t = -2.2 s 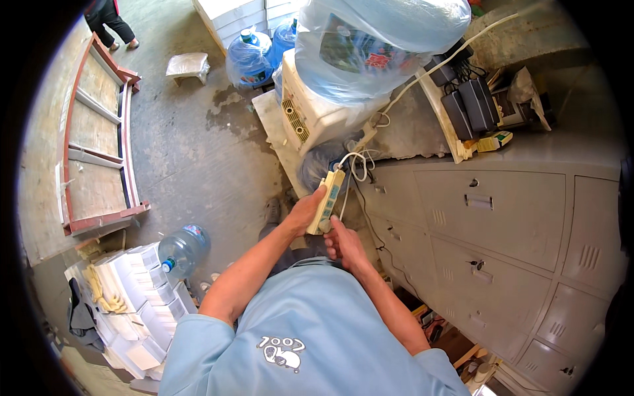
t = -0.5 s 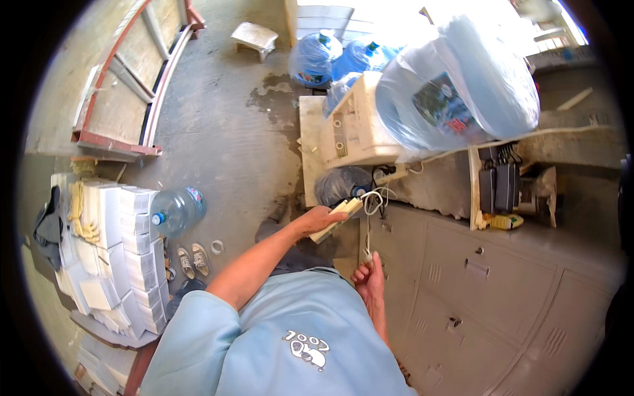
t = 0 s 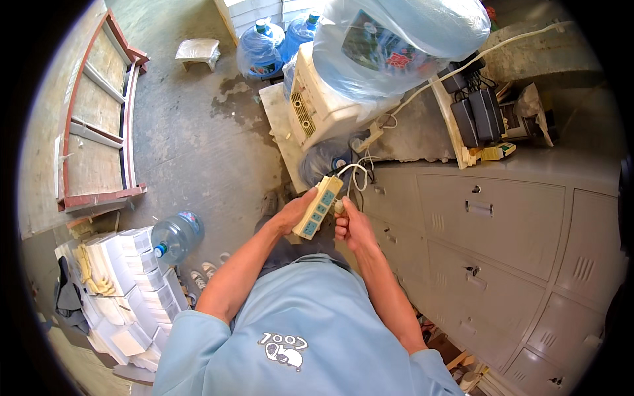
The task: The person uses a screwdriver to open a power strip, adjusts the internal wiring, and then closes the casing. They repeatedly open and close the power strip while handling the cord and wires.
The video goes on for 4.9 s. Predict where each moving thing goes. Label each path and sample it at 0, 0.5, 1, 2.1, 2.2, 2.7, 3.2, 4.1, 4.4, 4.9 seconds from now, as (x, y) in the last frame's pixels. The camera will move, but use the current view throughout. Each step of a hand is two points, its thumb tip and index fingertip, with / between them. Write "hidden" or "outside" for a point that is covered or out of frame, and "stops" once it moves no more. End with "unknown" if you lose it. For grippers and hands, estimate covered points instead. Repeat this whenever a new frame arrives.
cream power strip: (318, 207) (319, 210) (322, 211) (340, 207) (340, 208) (345, 211) (347, 212) (364, 225) (360, 204) (331, 183)
white plug with cord: (339, 206) (337, 209) (335, 207) hidden hidden hidden hidden hidden (372, 208) (340, 170)
left hand: (316, 189)/(326, 205) (319, 194)/(322, 208) (321, 195)/(324, 209) (341, 218)/(325, 207) (341, 218)/(326, 208) (346, 217)/(332, 210) (348, 218)/(333, 212) (367, 219)/(356, 223) (362, 213)/(347, 215) (324, 166)/(342, 194)
right hand: (347, 198)/(338, 216) (345, 199)/(337, 217) (344, 198)/(336, 215) (357, 207)/(338, 220) (358, 209)/(339, 219) (361, 208)/(343, 216) (362, 208)/(346, 219) (383, 215)/(367, 222) (386, 205)/(367, 219) (376, 216)/(365, 228)

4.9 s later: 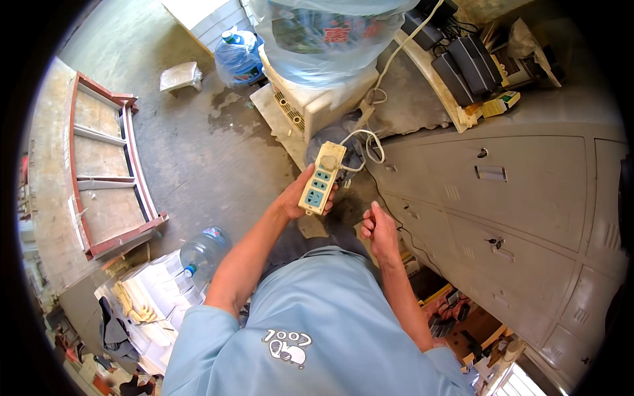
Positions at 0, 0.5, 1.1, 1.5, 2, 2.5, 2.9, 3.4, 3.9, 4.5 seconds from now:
cream power strip: (322, 178) (329, 182) (343, 196) (343, 201) (347, 203) (366, 196) (359, 186) (367, 192) (367, 190) (353, 189)
white plug with cord: (328, 162) (337, 168) (356, 187) (359, 192) (364, 202) (380, 203) (371, 181) (379, 198) hidden hidden
left hand: (310, 162)/(337, 187) (321, 170)/(339, 189) (336, 184)/(343, 198) (341, 190)/(343, 203) (348, 201)/(345, 208) (364, 204)/(359, 198) (358, 181)/(359, 192) (366, 202)/(355, 195) (368, 207)/(349, 190) (355, 206)/(336, 196)
right hand: (376, 202)/(367, 217) (370, 199)/(364, 211) (357, 196)/(366, 185) (356, 201)/(366, 190) (362, 210)/(372, 201) (377, 216)/(391, 207) (386, 216)/(388, 211) (375, 209)/(380, 200) (374, 203)/(365, 208) (352, 194)/(352, 201)

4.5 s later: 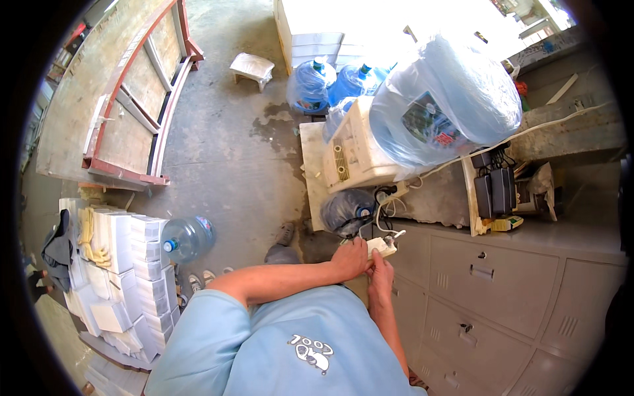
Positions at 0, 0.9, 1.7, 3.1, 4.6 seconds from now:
cream power strip: (377, 247) (379, 272) (369, 267) (352, 273) (357, 255)
left hand: (372, 262)/(360, 248) (383, 271)/(383, 263) (376, 268)/(376, 265) (358, 275)/(358, 271) (368, 249)/(371, 256)
right hand: (376, 252)/(372, 257) (390, 278)/(387, 266) (417, 267)/(406, 266) (404, 243)/(398, 250) (378, 279)/(373, 281)

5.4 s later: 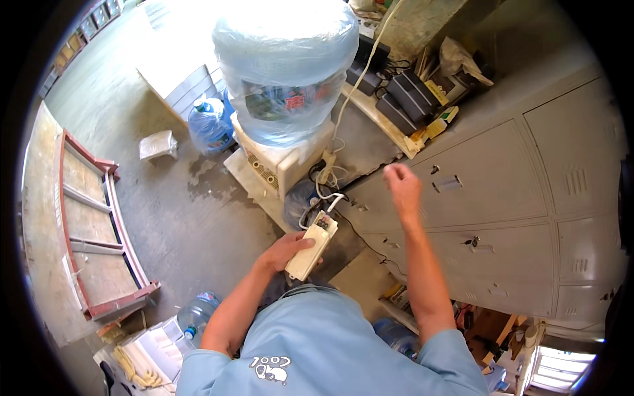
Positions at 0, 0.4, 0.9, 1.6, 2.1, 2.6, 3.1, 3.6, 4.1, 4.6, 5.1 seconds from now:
cream power strip: (311, 246) (306, 260) (298, 258) (298, 255) (299, 255) (297, 256) stops
left hand: (313, 242)/(323, 242) (309, 258)/(317, 255) (306, 255)/(311, 251) (305, 252)/(309, 247) (306, 252)/(309, 248) (305, 254)/(308, 251) stops
right hand: (386, 169)/(389, 167) (348, 223)/(346, 229) (340, 222)/(342, 227) (341, 215)/(343, 221) (339, 218)/(342, 223) (338, 223)/(339, 228) stops

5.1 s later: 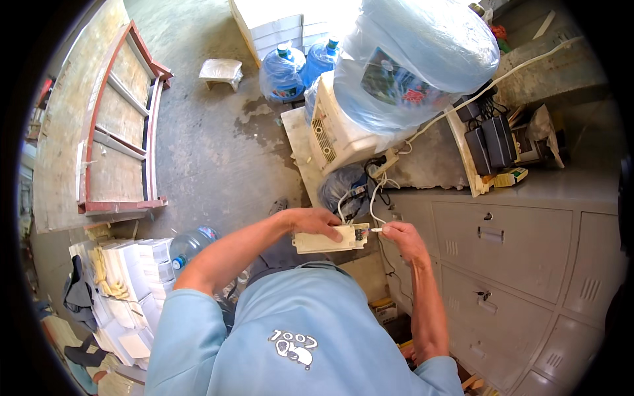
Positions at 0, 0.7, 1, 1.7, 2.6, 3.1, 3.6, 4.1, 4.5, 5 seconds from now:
cream power strip: (331, 239) (341, 227) (357, 230) (359, 213) (341, 206) (346, 215) (343, 215) (352, 231) (383, 238) (389, 244)
white plug with cord: hidden hidden hidden hidden (356, 201) (366, 211) (363, 211) hidden hidden hidden
left hand: (342, 240)/(344, 236) (348, 225)/(350, 224) (363, 227)/(364, 225) (362, 227)/(355, 218) (341, 191)/(351, 214) (349, 197)/(356, 220) (349, 200)/(353, 222) (363, 223)/(353, 231) (381, 230)/(377, 233) (383, 240)/(374, 252)
right hand: (386, 228)/(382, 231) (372, 237)/(368, 233) (348, 240)/(347, 235) (343, 232)/(355, 232) (371, 237)/(373, 234) (363, 220)/(375, 210) (361, 221)/(371, 211) (355, 250)/(359, 244) (368, 253)/(369, 248) (385, 257)/(375, 250)

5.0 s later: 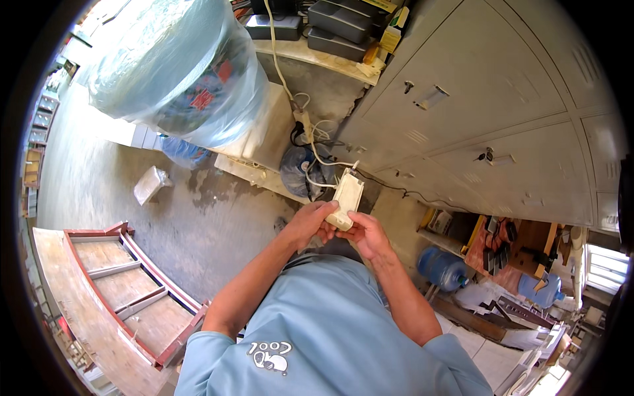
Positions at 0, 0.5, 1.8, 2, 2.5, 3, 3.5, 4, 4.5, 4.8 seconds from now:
cream power strip: (346, 200) (338, 196) (325, 208) (324, 203) (314, 205) (308, 205) (305, 211) (305, 217) stops
left hand: (334, 204)/(339, 219) (326, 211)/(330, 216) (324, 199)/(331, 199) (321, 197)/(326, 198) (310, 192)/(322, 195) (307, 194)/(316, 194) (305, 202)/(316, 202) (303, 207)/(315, 208) stops
right hand: (352, 213)/(341, 214) (340, 219)/(334, 214) (328, 229)/(324, 222) (324, 224)/(322, 218) (318, 223)/(317, 219) (313, 228)/(313, 222) (335, 217)/(336, 211) (381, 88)/(392, 77) (372, 73)/(385, 66) (369, 78)/(384, 67)

